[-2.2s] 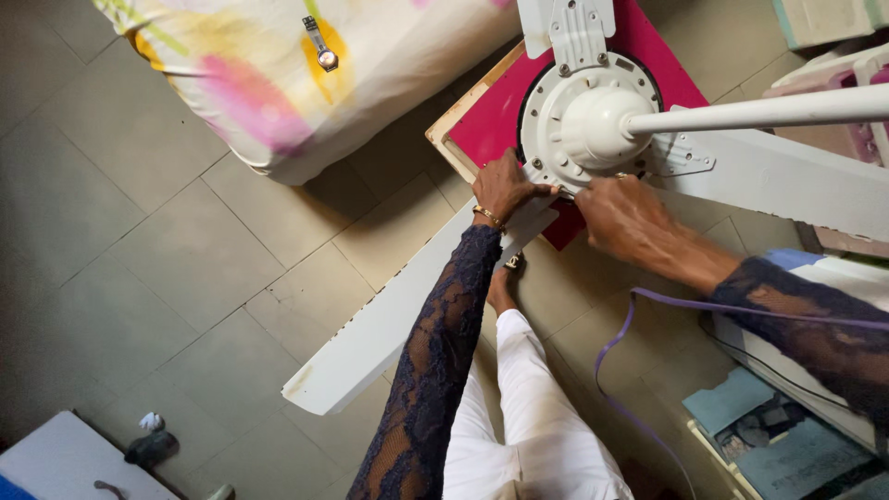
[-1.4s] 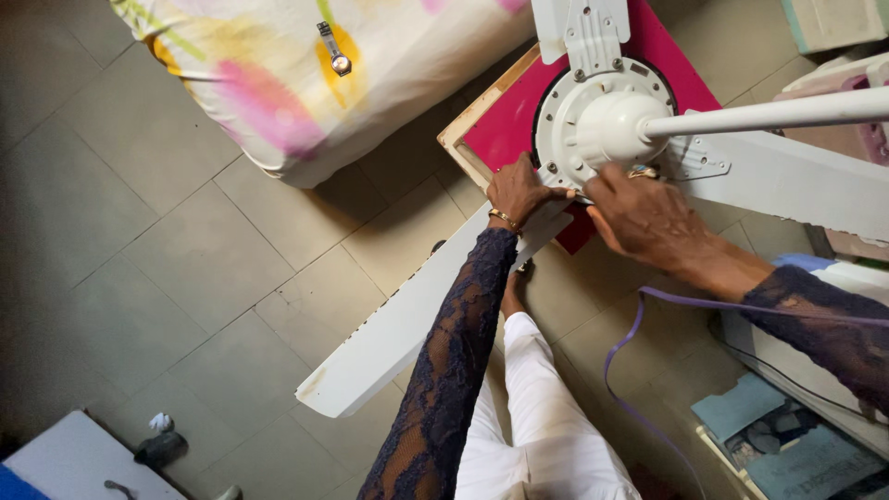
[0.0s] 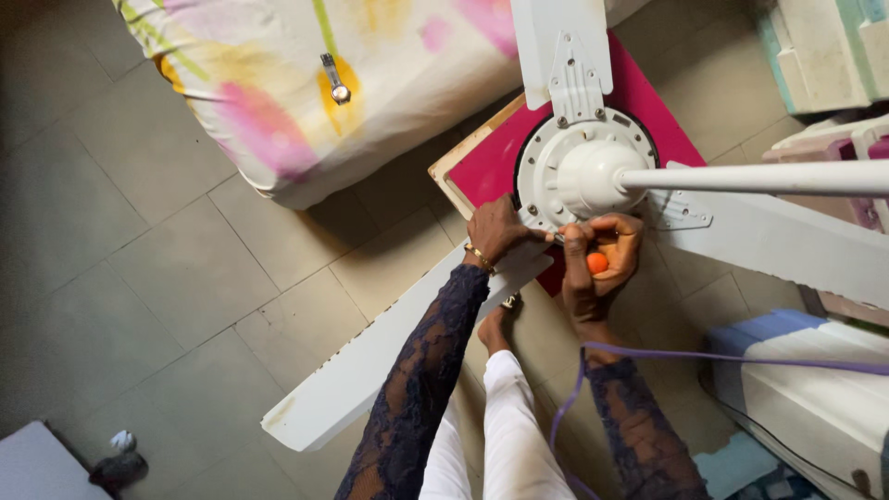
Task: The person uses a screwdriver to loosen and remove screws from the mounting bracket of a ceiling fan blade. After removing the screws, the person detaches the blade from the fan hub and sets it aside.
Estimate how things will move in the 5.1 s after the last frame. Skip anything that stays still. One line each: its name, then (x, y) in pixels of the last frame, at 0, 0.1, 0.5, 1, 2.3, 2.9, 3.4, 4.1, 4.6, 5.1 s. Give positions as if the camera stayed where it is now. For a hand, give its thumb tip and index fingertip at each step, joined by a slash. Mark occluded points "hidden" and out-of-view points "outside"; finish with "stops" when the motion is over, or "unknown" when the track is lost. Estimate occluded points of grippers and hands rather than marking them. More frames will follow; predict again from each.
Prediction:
orange and black screwdriver: (583, 253) (580, 251) (590, 245) (589, 257) (569, 247) (576, 256) (597, 269) (610, 268) (594, 263) (591, 263)
left hand: (549, 238)/(509, 216) (546, 238)/(512, 214) (548, 238)/(507, 216) (548, 238)/(508, 214) (545, 237)/(506, 212) (553, 254)/(548, 205) outside (503, 302)/(505, 271) (533, 254)/(525, 233) (533, 247)/(536, 223)
right hand: (574, 228)/(598, 221) (564, 232)/(582, 218) (584, 228)/(591, 203) (581, 262)/(599, 246) (581, 288)/(588, 285) (597, 288)/(582, 278) (617, 289)/(607, 280) (612, 284)/(620, 261) (596, 277)/(604, 258) (598, 277)/(597, 258)

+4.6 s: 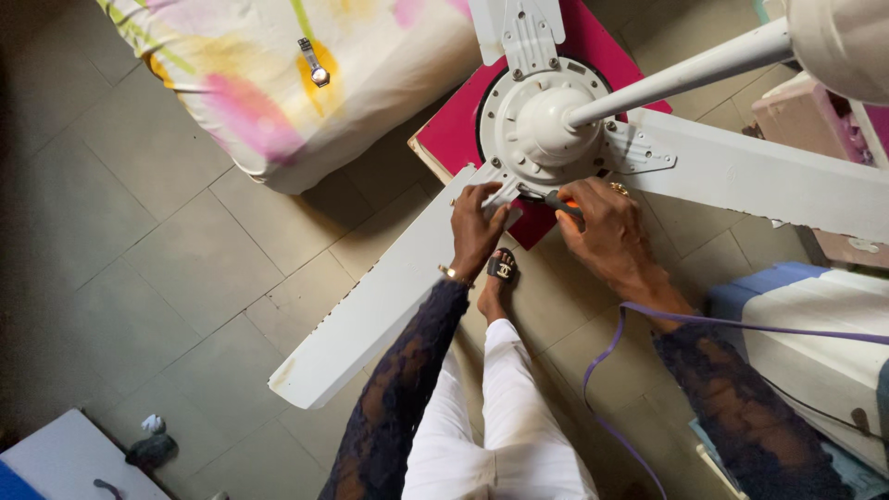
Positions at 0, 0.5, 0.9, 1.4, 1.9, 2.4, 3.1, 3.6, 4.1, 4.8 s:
orange and black screwdriver: (557, 203) (553, 202) (560, 196) (554, 200) (563, 197) (561, 188) (549, 184) (545, 192) (540, 187) (527, 189)
left hand: (507, 209)/(498, 188) (505, 201)/(506, 175) outside unknown
right hand: (560, 216)/(565, 196) (562, 216)/(558, 196) (572, 210)/(566, 184) (559, 222)/(561, 206) (561, 214)/(569, 186) (562, 206)/(577, 166) (551, 200)/(559, 165) (545, 201)/(550, 175) (542, 211)/(549, 183) (530, 210)/(524, 193)

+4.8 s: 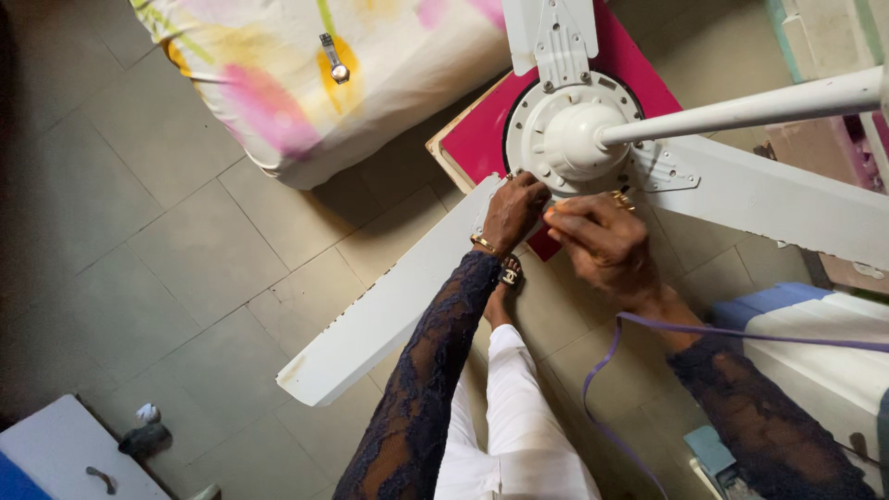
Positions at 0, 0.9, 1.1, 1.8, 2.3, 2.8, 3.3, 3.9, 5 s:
orange and black screwdriver: (553, 210) (577, 212) (574, 213) (562, 212) (532, 208) (537, 210) (549, 212) (556, 208) (594, 214)
left hand: (543, 199)/(545, 197) (535, 197)/(486, 159) (537, 196)/(498, 181) (537, 199)/(499, 182) (532, 199)/(495, 183) (531, 198)/(495, 183) (533, 197)/(496, 184) (532, 197)/(497, 180) (536, 237)/(531, 227)
right hand: (554, 231)/(550, 215) (579, 224)/(585, 204) (578, 224)/(580, 204) (549, 228)/(567, 204) (544, 249)/(548, 248) (553, 222)/(553, 220) (545, 221)/(554, 205) (560, 222)/(563, 199) (605, 228)/(604, 205)

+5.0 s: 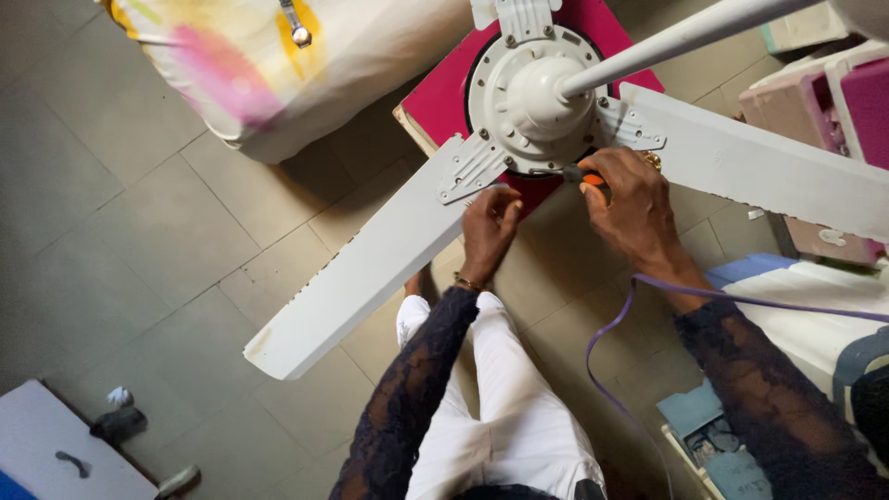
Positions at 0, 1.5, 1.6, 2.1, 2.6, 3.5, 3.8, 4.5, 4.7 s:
orange and black screwdriver: (575, 175) (569, 182) (570, 178) (559, 176) (562, 174) (559, 170) (557, 167) (560, 173) (555, 166)
left hand: (517, 206)/(512, 196) (530, 170)/(532, 167) (528, 169)/(531, 166) (532, 164)/(532, 163) (542, 167)/(531, 164) (538, 162)/(528, 160) (533, 161)/(527, 161) (533, 161)/(515, 163) (535, 161)/(522, 158)
right hand: (586, 190)/(585, 165) (611, 203)/(572, 187) (624, 209)/(578, 185) (589, 193)/(566, 176) (594, 185)/(570, 180) (604, 183)/(570, 186) (573, 182)/(559, 159) (574, 185)/(570, 150) (567, 178)/(573, 145)

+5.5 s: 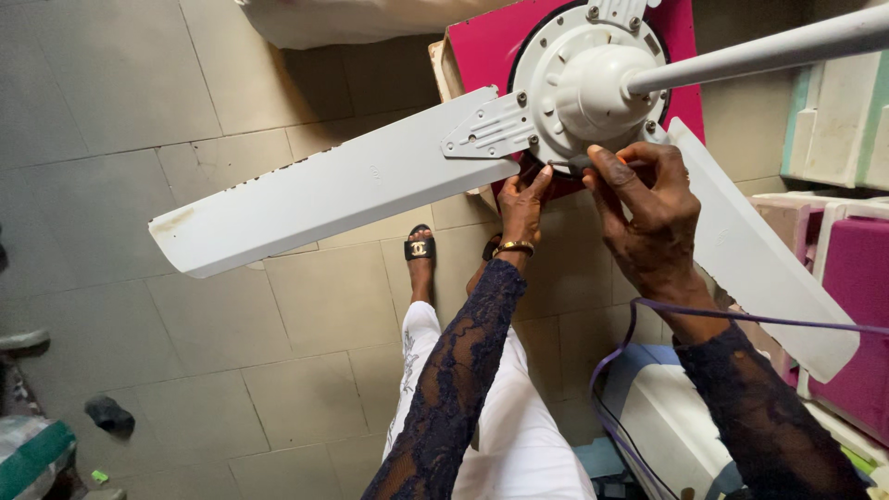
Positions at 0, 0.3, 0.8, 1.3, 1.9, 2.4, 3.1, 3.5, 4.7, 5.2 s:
orange and black screwdriver: (583, 167) (589, 168) (594, 163) (602, 162) (610, 168) (606, 170) (607, 173) (585, 143) (561, 154) (616, 171)
left hand: (547, 170)/(536, 163) (547, 168)/(535, 163) (549, 170)/(528, 162) (548, 168)/(522, 167) (549, 173)/(528, 167) (526, 205)/(519, 191) (519, 170)/(513, 158) (533, 157)/(530, 140) (533, 157)/(532, 142) (408, 144)/(388, 152)
right hand: (587, 175)/(593, 141) (606, 178)/(601, 148) (608, 173)/(617, 159) (618, 177)/(633, 160) (622, 186)/(640, 170) (614, 192)/(629, 176) (617, 183)/(626, 161) (596, 154)/(610, 134) (590, 177)/(570, 169) (628, 190)/(625, 159)

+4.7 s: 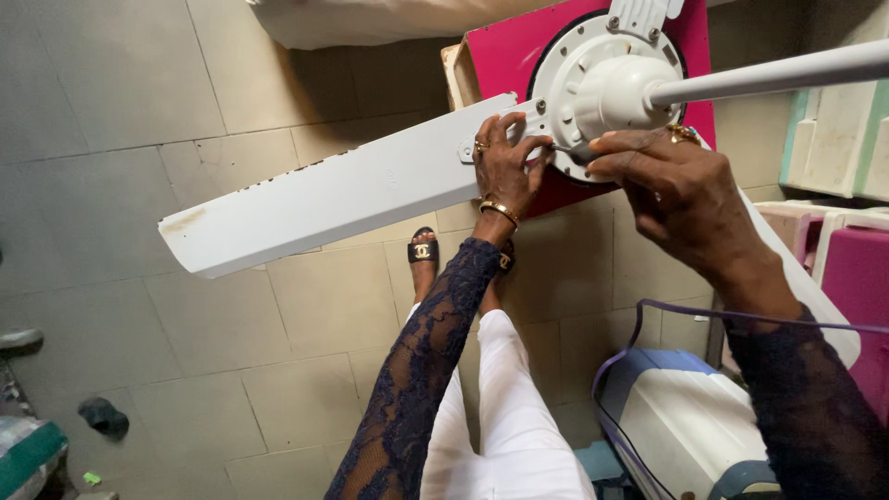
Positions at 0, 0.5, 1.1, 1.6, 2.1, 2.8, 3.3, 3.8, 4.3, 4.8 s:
orange and black screwdriver: (585, 151) (637, 169) (657, 172) (630, 177) (640, 164) (635, 164) (627, 170) (628, 162) (613, 159) (688, 167)
left hand: (547, 158)/(548, 142) (425, 143)/(403, 151) (421, 155)/(391, 173) (519, 161)/(496, 128) (533, 154)/(486, 145) (527, 157)/(484, 147) (525, 156)/(481, 149) (522, 159)/(482, 149) (542, 158)/(553, 133) (563, 164)/(571, 161)
right hand: (612, 174)/(593, 166) (649, 187)/(647, 157) (662, 192)/(665, 150) (655, 236)/(617, 181) (651, 183)/(653, 153) (640, 196)/(649, 131) (633, 193)/(636, 153) (622, 177)/(649, 132) (616, 201)/(612, 169) (680, 177)/(738, 160)

